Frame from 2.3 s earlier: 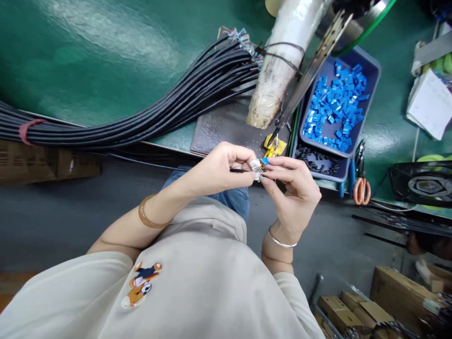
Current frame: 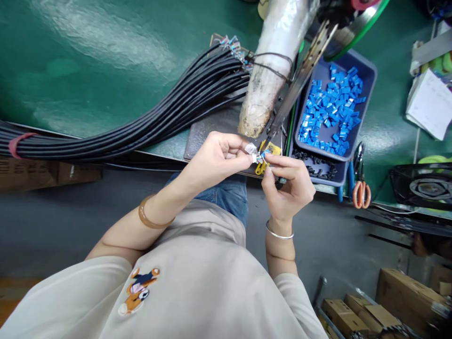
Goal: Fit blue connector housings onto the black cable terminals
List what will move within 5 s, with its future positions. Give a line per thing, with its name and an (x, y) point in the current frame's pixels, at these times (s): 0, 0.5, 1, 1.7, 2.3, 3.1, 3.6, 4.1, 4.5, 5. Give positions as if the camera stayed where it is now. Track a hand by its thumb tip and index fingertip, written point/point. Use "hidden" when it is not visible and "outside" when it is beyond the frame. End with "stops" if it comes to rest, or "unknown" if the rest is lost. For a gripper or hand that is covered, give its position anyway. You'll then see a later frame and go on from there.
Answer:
black cable: (237, 155) (236, 154) (236, 154) (235, 154) (234, 158) (234, 156) (234, 161) (232, 167) (233, 165) (236, 161)
blue connector housing: (263, 156) (262, 155) (260, 156) (260, 156) (260, 156) (262, 154) (262, 159) (262, 165) (259, 162) (261, 159)
thin silver solder wire: (266, 165) (264, 164) (264, 164) (262, 164) hidden hidden hidden (274, 156) hidden hidden
left hand: (256, 161)/(255, 163) (256, 160)/(255, 161) (254, 161)/(251, 162) (253, 159)/(255, 162) (252, 161)/(250, 166) (254, 159)/(251, 164) (255, 164)/(252, 165) (253, 170)/(248, 172) (252, 168)/(249, 170) (252, 161)/(252, 165)

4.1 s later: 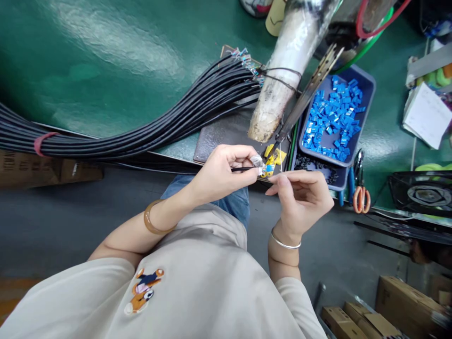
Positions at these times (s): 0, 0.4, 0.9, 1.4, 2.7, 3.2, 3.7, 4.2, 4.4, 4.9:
black cable: (240, 169) (241, 168) (244, 164) (245, 169) (245, 164) (245, 163) (244, 165) (262, 189) (232, 208) (239, 179)
blue connector housing: (269, 169) (266, 166) (268, 162) (269, 169) (269, 161) (268, 161) (270, 162) (280, 193) (261, 222) (269, 177)
thin silver solder wire: (281, 160) hidden hidden hidden hidden hidden hidden (290, 160) (288, 158) hidden
left hand: (261, 173)/(256, 174) (259, 170)/(256, 173) (260, 164)/(260, 168) (259, 175)/(255, 177) (259, 163)/(257, 169) (259, 163)/(256, 167) (262, 163)/(259, 168) (260, 186)/(261, 189) (251, 215)/(240, 222) (256, 186)/(251, 185)
right hand: (277, 176)/(280, 178) (270, 171)/(269, 171) (269, 170)/(270, 172) (271, 171)/(273, 171) (270, 174)/(272, 177) (268, 176)/(270, 179) (267, 176)/(271, 179) (304, 180)/(307, 184) (276, 183)/(276, 185) (275, 182)/(276, 174)

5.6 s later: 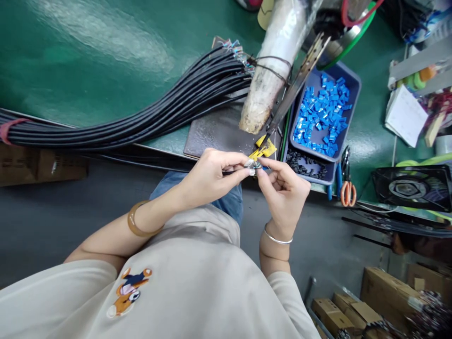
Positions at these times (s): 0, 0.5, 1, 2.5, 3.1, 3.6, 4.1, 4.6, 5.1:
black cable: (234, 170) (239, 168) (233, 166) (235, 158) stops
blue connector housing: (265, 169) (265, 162) (261, 163) (262, 153) (263, 151) (264, 152) (262, 153) stops
thin silver solder wire: hidden hidden (281, 160) (260, 161) (261, 159) (261, 157) (260, 158) hidden hidden
left hand: (252, 173)/(247, 179) (252, 169)/(254, 167) (251, 168)/(249, 172) (252, 158)/(253, 163) (254, 153)/(256, 158) (255, 156)/(256, 159) (253, 155)/(255, 160) (252, 159)/(253, 164) (250, 157)/(252, 164)
right hand: (259, 172)/(258, 161) (259, 172)/(258, 170) (294, 174)/(302, 164) (262, 170)/(263, 171) stops

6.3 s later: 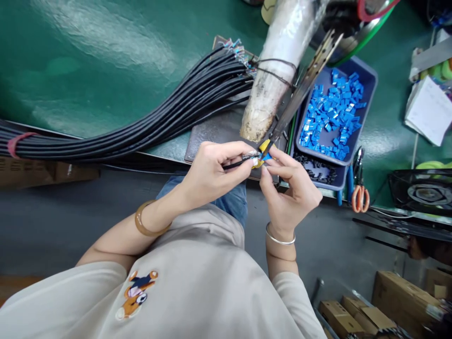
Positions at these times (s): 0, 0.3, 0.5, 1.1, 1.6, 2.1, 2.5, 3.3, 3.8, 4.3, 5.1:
black cable: (234, 165) (233, 167) (234, 169) (236, 167) (237, 165) (235, 169) (225, 205) (205, 176) (217, 171) (235, 175) (196, 174)
blue connector housing: (266, 158) (262, 160) (264, 161) (262, 165) (265, 160) (263, 166) (246, 218) hidden hidden hidden hidden
thin silver solder wire: hidden hidden hidden hidden hidden hidden hidden (343, 160) (334, 142) (309, 162) (267, 164)
small black plastic clip: hidden hidden hidden hidden hidden hidden hidden hidden (323, 174) (330, 182) hidden
left hand: (254, 164)/(257, 167) (252, 167)/(254, 169) (254, 170)/(254, 171) (258, 171)/(252, 177) (257, 166)/(258, 170) (257, 169)/(255, 176) (240, 213)/(241, 214) (221, 124)/(223, 121) (229, 168)/(231, 169) (253, 183)/(250, 187) (50, 166)/(76, 189)
right hand: (264, 171)/(264, 172) (263, 175)/(263, 178) (265, 177)/(266, 178) (265, 175)/(265, 177) (263, 171)/(264, 171) (264, 175)/(266, 179) (267, 177)/(268, 165) (374, 196)/(367, 185) (314, 171)/(325, 176) (330, 179)/(337, 181) (267, 179)/(266, 180)

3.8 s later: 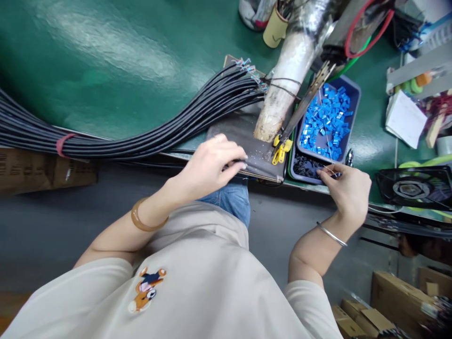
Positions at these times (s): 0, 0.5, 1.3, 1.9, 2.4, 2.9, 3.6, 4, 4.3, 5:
black cable: (230, 169) (247, 172) (213, 171) (213, 171) hidden hidden hidden hidden hidden hidden
black cable: hidden hidden hidden hidden (257, 189) (246, 185) (245, 174) (245, 172) (246, 173) (185, 181)
thin silver solder wire: (328, 144) (310, 160) (275, 162) (278, 168) (284, 170) (282, 164) (269, 153) (268, 154) (271, 157) (291, 158)
small black plastic clip: (320, 172) (329, 176) hidden hidden (287, 188) (276, 181) (264, 173) (265, 171) (264, 174) (279, 182)
left hand: (243, 165)/(242, 167) (265, 178)/(262, 181) (88, 163)/(105, 185) unknown
right hand: (313, 171)/(323, 174) (329, 173)/(335, 174) (276, 175)/(274, 176) (274, 184)/(274, 185) (286, 186)/(290, 184) (289, 175)/(292, 175) (266, 173)/(265, 175) (267, 171)/(265, 175) (263, 178)/(262, 175) (286, 183)/(283, 178)

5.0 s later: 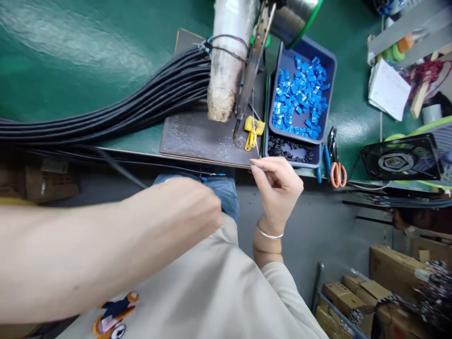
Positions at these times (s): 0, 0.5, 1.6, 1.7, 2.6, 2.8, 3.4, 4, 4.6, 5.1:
black cable: (131, 177) (160, 197) (213, 164) (213, 163) (159, 185) (155, 187) (195, 160) (214, 158) (214, 163) (213, 165)
blue connector housing: hidden hidden hidden hidden hidden hidden hidden (246, 152) (236, 152) (236, 152)
thin silver solder wire: (256, 139) (257, 150) hidden hidden (282, 153) (313, 105) hidden hidden hidden hidden
small black plastic clip: (246, 168) (260, 173) (235, 161) (235, 160) hidden hidden hidden hidden hidden hidden
left hand: (203, 210)/(193, 231) (177, 177)/(162, 166) (232, 163)/(229, 165) (232, 163)/(230, 165) (213, 208)/(221, 221) (220, 179)/(228, 181) (220, 157)/(214, 157) (234, 160)/(231, 162) (236, 164)/(229, 167) (239, 170)/(232, 168)
right hand: (254, 168)/(251, 163) (249, 171)/(248, 170) (237, 157)/(237, 160) (238, 157)/(236, 160) (282, 189)/(288, 190) (318, 125)/(324, 129) (297, 117)/(300, 117) (245, 161)/(244, 162) (236, 161)/(237, 162) (235, 163)/(239, 163)

